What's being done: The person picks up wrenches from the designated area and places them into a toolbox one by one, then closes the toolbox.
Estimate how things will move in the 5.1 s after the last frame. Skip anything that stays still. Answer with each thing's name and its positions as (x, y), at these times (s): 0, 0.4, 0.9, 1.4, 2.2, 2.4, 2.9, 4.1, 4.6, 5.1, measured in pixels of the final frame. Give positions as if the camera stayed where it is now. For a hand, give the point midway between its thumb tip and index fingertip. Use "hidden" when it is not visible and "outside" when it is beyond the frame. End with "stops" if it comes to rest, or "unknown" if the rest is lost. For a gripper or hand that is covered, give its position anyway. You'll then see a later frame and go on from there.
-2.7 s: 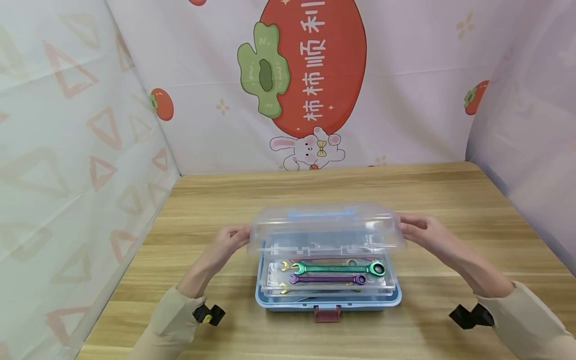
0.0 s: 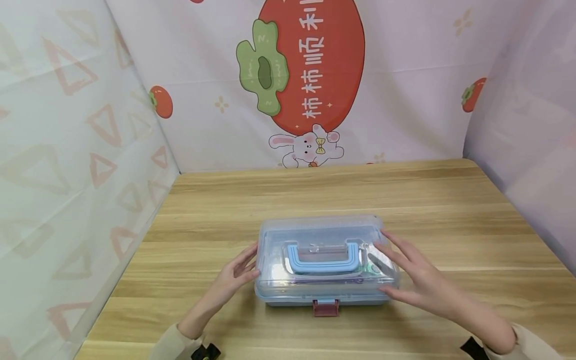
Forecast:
pink toolbox latch: (326, 309) (326, 309) (326, 309) (326, 309) (322, 310) (322, 310) (327, 321) (324, 300) stops
right hand: (378, 268) (356, 279) (336, 300) (331, 308) (326, 306) (324, 304) (327, 311) (330, 303) stops

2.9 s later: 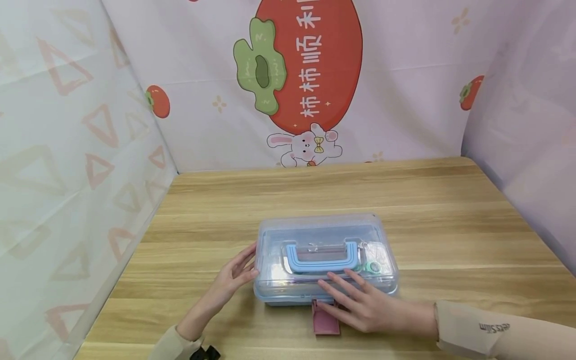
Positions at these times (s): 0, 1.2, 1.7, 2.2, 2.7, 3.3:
pink toolbox latch: (326, 321) (322, 300) stops
right hand: (326, 310) (329, 302) (325, 303) (327, 302) (328, 299) (333, 295)

